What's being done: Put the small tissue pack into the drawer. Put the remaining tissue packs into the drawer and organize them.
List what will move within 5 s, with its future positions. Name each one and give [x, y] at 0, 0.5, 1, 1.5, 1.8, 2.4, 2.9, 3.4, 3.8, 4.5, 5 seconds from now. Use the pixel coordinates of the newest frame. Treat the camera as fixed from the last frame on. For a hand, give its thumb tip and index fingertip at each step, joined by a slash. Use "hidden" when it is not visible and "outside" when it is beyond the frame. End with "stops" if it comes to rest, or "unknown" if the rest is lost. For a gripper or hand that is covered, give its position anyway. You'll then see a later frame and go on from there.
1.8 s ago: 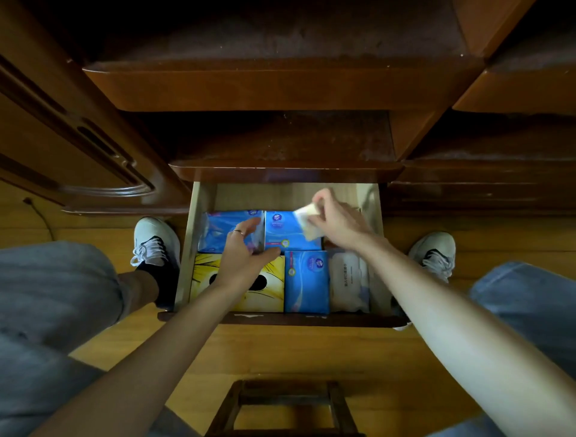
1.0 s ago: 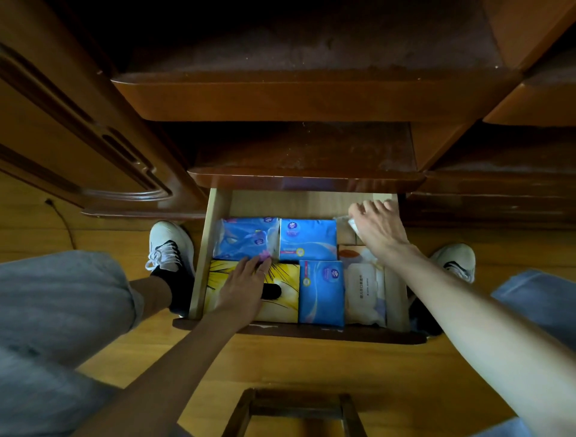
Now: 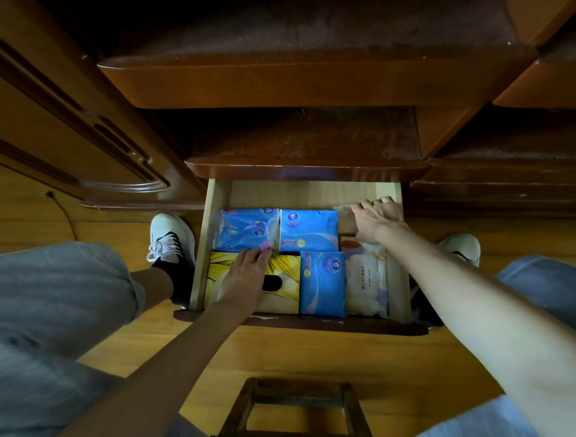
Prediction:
small pale yellow tissue pack: hidden hidden hidden hidden hidden outside outside outside hidden [277, 258] [267, 257]
small white printed tissue pack: hidden hidden hidden hidden outside outside outside outside outside [360, 239] [344, 216]
left hand: [261, 282]/[269, 240] [259, 281]/[268, 239] [256, 280]/[267, 239] [256, 282]/[267, 244] [280, 255]/[286, 222] unknown
right hand: [358, 230]/[354, 204] [358, 230]/[351, 212] [348, 226]/[346, 208] [354, 210]/[349, 193] [392, 177]/[371, 178] unknown

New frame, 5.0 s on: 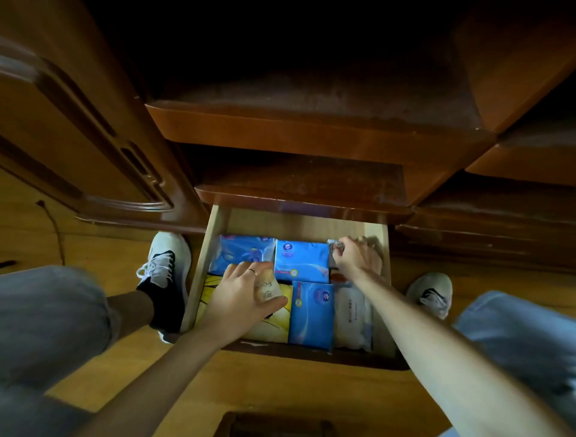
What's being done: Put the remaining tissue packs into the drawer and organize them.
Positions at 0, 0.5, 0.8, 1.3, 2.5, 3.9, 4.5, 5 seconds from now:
small pale yellow tissue pack: [267, 285] [278, 281] [305, 285] [343, 249] [342, 255] stops
white and teal wipes pack: outside outside outside outside outside outside hidden [368, 308]
left hand: [287, 298]/[272, 262] [293, 299]/[277, 246] [317, 303]/[314, 253] [291, 303]/[281, 255] [306, 146]/[323, 104] outside unknown
right hand: [335, 246]/[341, 241] [304, 252]/[309, 248] [303, 280]/[302, 267] [353, 250]/[355, 239] [479, 102]/[460, 114] outside unknown

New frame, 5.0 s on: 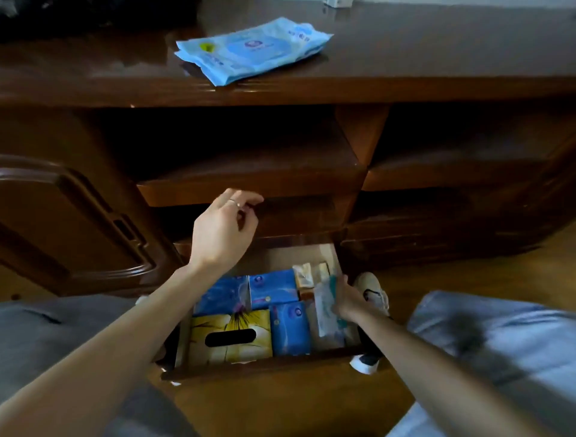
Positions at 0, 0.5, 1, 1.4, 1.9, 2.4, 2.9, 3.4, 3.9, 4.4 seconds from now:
white and teal wipes pack: [328, 306] [326, 326] [316, 318] stops
light blue wet wipes pack: [254, 50] [254, 50] [306, 128] [289, 258] [270, 300] [242, 299] [244, 286] [244, 284] [244, 261] [236, 267]
left hand: [249, 207]/[260, 196] [267, 99]/[247, 56] [267, 205]/[285, 198] [271, 293]/[275, 292] [253, 295]/[250, 295] [228, 308]/[228, 307] [253, 305]/[248, 303] [215, 289]/[207, 284] [204, 303]/[196, 278] [206, 315]/[203, 296]
right hand: [335, 302]/[342, 275] [328, 297]/[331, 291] [311, 228]/[302, 245] [305, 272]/[300, 262] [293, 281]/[294, 279] [259, 310]/[262, 315] [273, 299]/[275, 291] [272, 277]/[268, 282] [261, 262]/[270, 260] [258, 270]/[268, 265]

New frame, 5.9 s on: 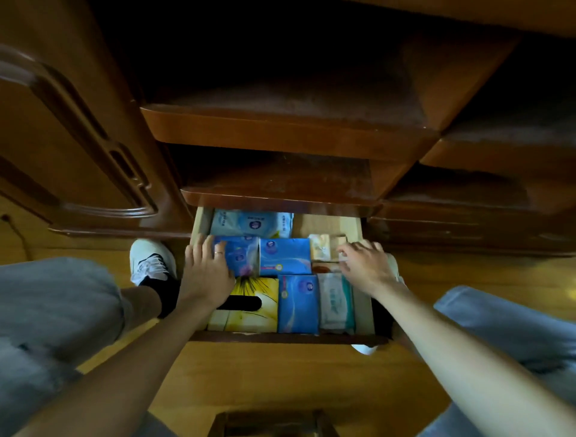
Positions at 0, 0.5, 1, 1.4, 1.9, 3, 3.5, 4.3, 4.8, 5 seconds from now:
small pale yellow tissue pack: [320, 247] [320, 247] [320, 247] [320, 247] [320, 247] [320, 247] [320, 247] [319, 266] [322, 272] [322, 272]
white and teal wipes pack: [336, 303] [336, 306] [336, 307] [336, 305] [333, 263] [240, 221] stops
white and orange wipes pack: [325, 268] [325, 268] [322, 265] [322, 266] [319, 258] hidden [264, 217] [271, 224] stops
left hand: [231, 270]/[221, 241] [265, 279]/[267, 253] [264, 282]/[265, 257] [264, 282]/[264, 257] [265, 281]/[265, 259] [232, 234]/[221, 214] [242, 243]/[235, 223] [270, 263]/[274, 246] [317, 305]/[308, 300] [316, 306]/[309, 299]
right hand: [337, 260]/[337, 251] [326, 300]/[335, 270] [323, 310]/[329, 271] [325, 314]/[322, 276] [321, 271]/[336, 241] [244, 214]/[265, 221] [253, 217]/[274, 224] [314, 256]/[318, 257] [315, 255]/[315, 252] [319, 258]/[317, 256]

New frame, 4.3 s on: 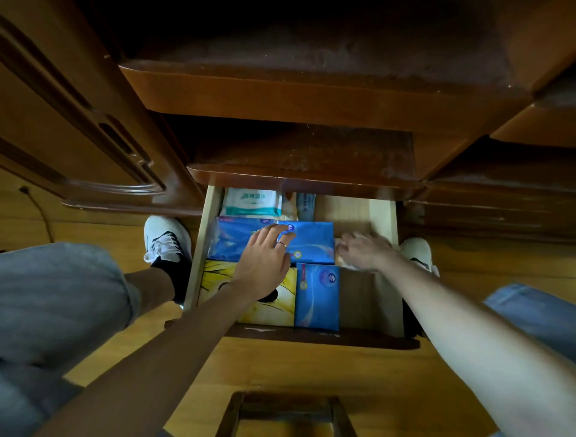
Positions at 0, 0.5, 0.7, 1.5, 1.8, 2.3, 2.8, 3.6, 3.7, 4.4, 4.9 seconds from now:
small cream tissue pack: hidden hidden hidden [371, 285] hidden hidden hidden [372, 324] [371, 322] [373, 305] [369, 318]
small pale yellow tissue pack: [343, 253] [346, 261] [346, 261] [351, 277] [351, 287] [350, 293] [351, 313] [356, 319] [353, 318] [346, 314] [348, 313]
left hand: [288, 252]/[292, 233] [339, 300]/[329, 292] [338, 301]/[330, 290] [341, 300]/[337, 289] [318, 284]/[325, 259] [309, 291]/[319, 261] [308, 292]/[320, 261] [373, 315]/[360, 289] [371, 312]/[359, 285] [347, 311]/[345, 295] [353, 313]/[346, 293]
right hand: [338, 244]/[342, 242] [339, 242]/[338, 237] [343, 246]/[340, 242] [341, 266]/[342, 260] [342, 276]/[349, 252] [349, 282]/[345, 269] [352, 318]/[350, 301] [372, 312]/[365, 286] [371, 307]/[371, 287] [380, 296]/[383, 292] [373, 306]/[384, 308]

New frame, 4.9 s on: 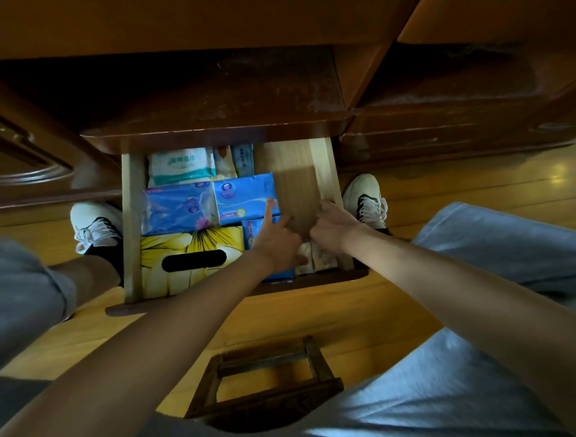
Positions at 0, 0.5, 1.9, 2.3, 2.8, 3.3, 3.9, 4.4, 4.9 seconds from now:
small cream tissue pack: [324, 259] hidden hidden hidden hidden hidden [326, 271] [326, 271] hidden
small cartoon-print tissue pack: hidden hidden hidden outside hidden outside [354, 115] [331, 227] [326, 255]
left hand: [306, 256]/[298, 241] [299, 243]/[293, 240] unknown
right hand: [324, 246]/[334, 245] [321, 254]/[321, 243] unknown

